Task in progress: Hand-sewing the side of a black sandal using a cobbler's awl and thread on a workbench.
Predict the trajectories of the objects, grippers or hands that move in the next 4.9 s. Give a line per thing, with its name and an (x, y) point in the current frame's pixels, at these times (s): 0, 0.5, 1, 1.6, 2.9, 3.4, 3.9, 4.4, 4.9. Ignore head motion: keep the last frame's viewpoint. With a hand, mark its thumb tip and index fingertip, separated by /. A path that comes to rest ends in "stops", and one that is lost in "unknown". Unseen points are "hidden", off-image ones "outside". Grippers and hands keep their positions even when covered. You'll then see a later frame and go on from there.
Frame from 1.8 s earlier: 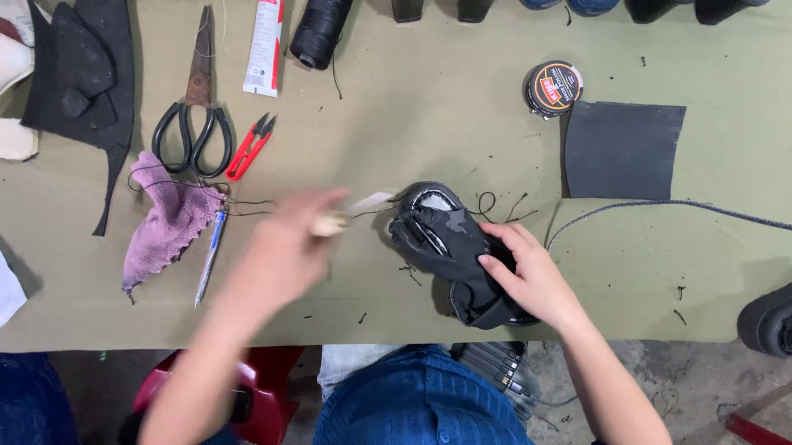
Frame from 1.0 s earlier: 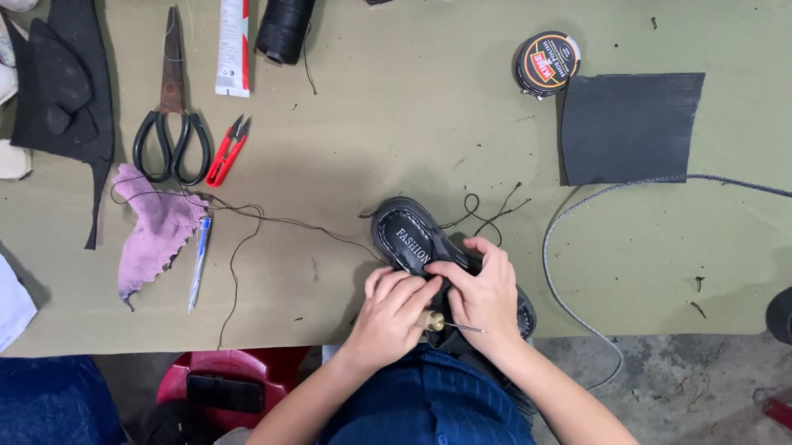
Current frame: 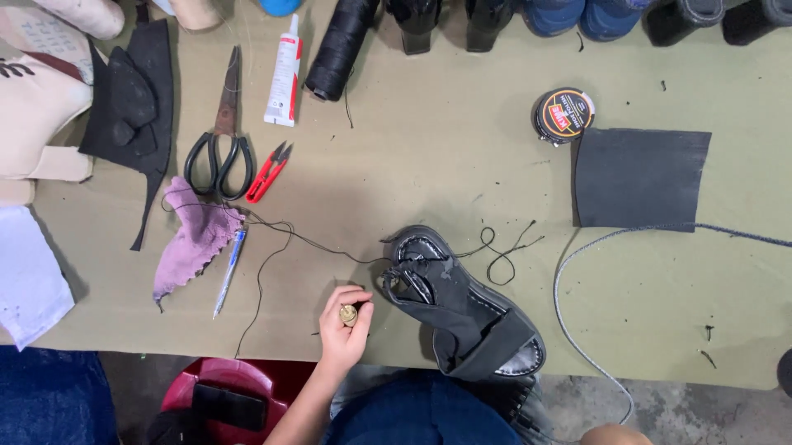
wooden-handled awl: (349, 315) (349, 311) (349, 311) (391, 289) (396, 301) (409, 301) (415, 299) (426, 300) (423, 297)
left hand: (367, 303)/(369, 298) (369, 302)/(370, 298) (369, 302)/(370, 298) (396, 283)/(401, 274) (406, 323)/(389, 295) (403, 315)/(391, 302) (410, 313)/(395, 304) (422, 310)/(409, 287) (416, 311)/(407, 283)

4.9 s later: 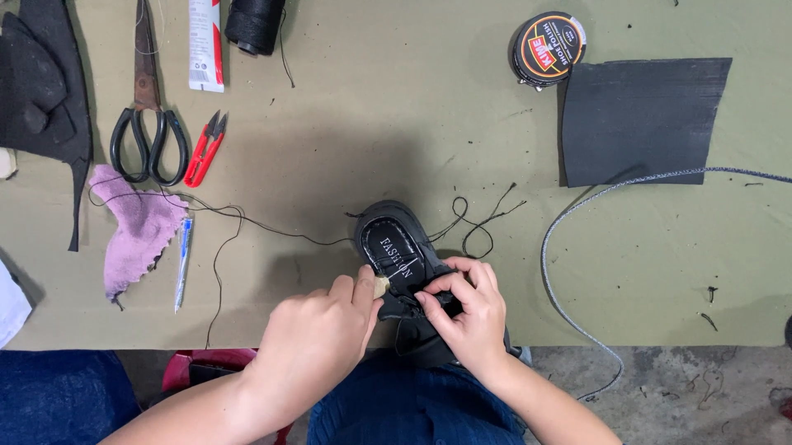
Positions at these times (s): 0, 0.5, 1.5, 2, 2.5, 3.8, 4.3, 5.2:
black sandal: (418, 287) (415, 280) (421, 248) (423, 248) (421, 247) (428, 297) (432, 293) (434, 304)
wooden-handled awl: (382, 284) (374, 282) (378, 295) (377, 292) (379, 292) (376, 301) (383, 291) (396, 278)
left hand: (376, 300)/(363, 271) (368, 299)/(356, 272) (376, 307)/(356, 280) (374, 306)/(359, 290) (376, 306)/(360, 292) (367, 320)/(368, 291) (378, 304)/(377, 292) (391, 287)/(367, 304)
right hand: (421, 292)/(430, 292) (424, 338)/(419, 296) (452, 310)/(422, 297) (453, 307)/(422, 294) (451, 308)/(420, 295) (433, 309)/(402, 289) (437, 307)/(401, 298) (435, 298)/(409, 310)

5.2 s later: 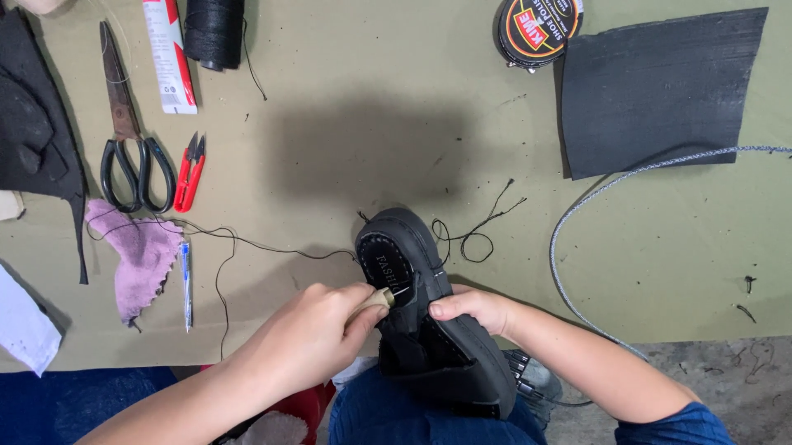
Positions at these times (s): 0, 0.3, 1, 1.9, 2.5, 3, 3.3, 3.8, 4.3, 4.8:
black sandal: (431, 316) (431, 316) (400, 294) (391, 284) (395, 281) stops
wooden-handled awl: (384, 298) (388, 295) (342, 275) (336, 251) (338, 249) (335, 250) (339, 247) stops
black sewing thread: (235, 237) (235, 237) (235, 237) (428, 210) (407, 188) (401, 197) (404, 225) stops
left hand: (378, 308)/(355, 328) (383, 302)/(363, 325) (339, 283)/(353, 270) (332, 257)/(347, 255) stops
right hand: (432, 309)/(409, 319) (432, 310)/(417, 323) (436, 282)/(411, 257) (475, 195)/(471, 198) (440, 142)/(429, 158) (384, 218)/(380, 214) (398, 240)/(394, 233) (383, 246)/(386, 241) (382, 243)/(389, 245) (389, 242)/(396, 235)

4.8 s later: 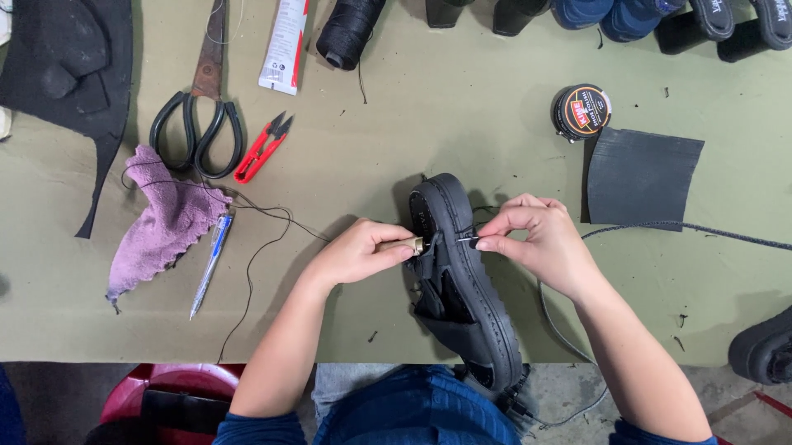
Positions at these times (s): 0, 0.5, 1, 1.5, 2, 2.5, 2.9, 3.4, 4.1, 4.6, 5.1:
black sandal: (464, 281) (483, 257) (479, 246) (485, 246) (482, 248) (484, 251) stops
wooden-handled awl: (415, 245) (428, 240) (431, 256) (433, 252) (434, 257) (428, 266) (426, 268) (427, 263) (429, 264) (425, 272) (425, 277)
black sewing thread: (478, 235) (490, 211) (290, 220) stops
left hand: (406, 253)/(416, 250) (426, 244)/(433, 237) (428, 262)/(440, 256) (428, 257)/(440, 253) (421, 261)/(440, 256) (417, 273)/(435, 265) (416, 276)/(432, 265) (417, 271)/(433, 265) (421, 277)/(431, 264) (416, 283)/(428, 274) (409, 281)/(437, 290)
right hand: (479, 244)/(484, 239) (497, 229)/(496, 221) (509, 226)/(485, 227) (480, 257)/(487, 216) (476, 250)/(477, 214) (475, 252)/(476, 220) (475, 252)/(479, 227) (480, 245)/(480, 216) stops

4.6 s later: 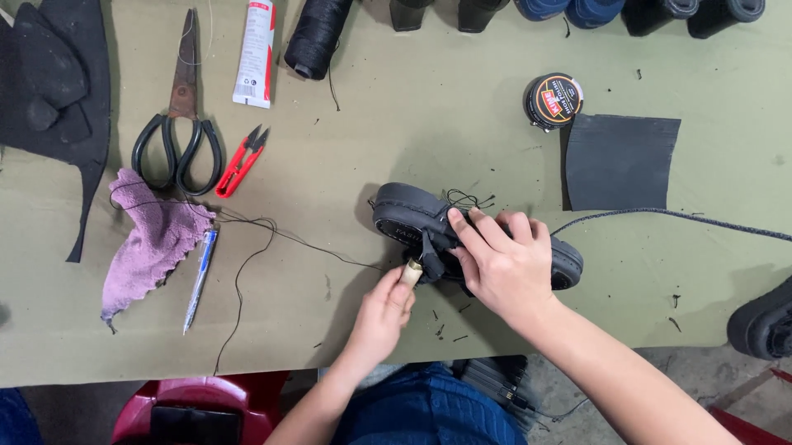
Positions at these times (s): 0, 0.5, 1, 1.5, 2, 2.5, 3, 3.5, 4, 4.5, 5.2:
wooden-handled awl: (412, 271) (411, 276) (406, 293) (394, 274) (385, 260) (410, 278) (410, 279) (407, 271) (397, 280) (403, 271) (401, 255)
left hand: (404, 282)/(416, 273) (395, 280)/(424, 288) (396, 308)/(414, 297) (387, 285)/(390, 270) (380, 277)/(374, 259) (407, 292)/(403, 271) (407, 295)/(401, 275) (406, 288)/(397, 267) (394, 297)/(384, 276) (397, 285)/(395, 265) (400, 270)/(389, 248)
right hand: (460, 242)/(455, 217) (459, 239)/(455, 214) (465, 225)/(468, 197) (489, 229)/(436, 226) (487, 229)/(464, 232) (488, 251)/(467, 253) (484, 253)/(462, 252) stops

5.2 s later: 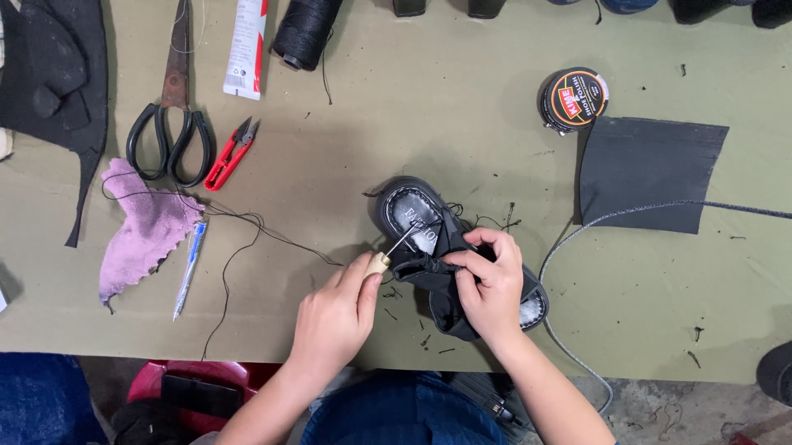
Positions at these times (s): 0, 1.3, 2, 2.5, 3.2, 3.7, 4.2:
wooden-handled awl: (379, 263) (377, 240) (378, 240) (378, 241) (378, 240) (385, 248) hidden
black sewing thread: (262, 227) (262, 227) (262, 227) (262, 227) (262, 227) (261, 221) (205, 286)
left hand: (375, 281)/(368, 255) (364, 234)/(380, 232) (366, 231)/(383, 230) (363, 233)/(382, 233) (365, 233)/(383, 233) (364, 239)/(393, 241) (43, 333)/(38, 335)

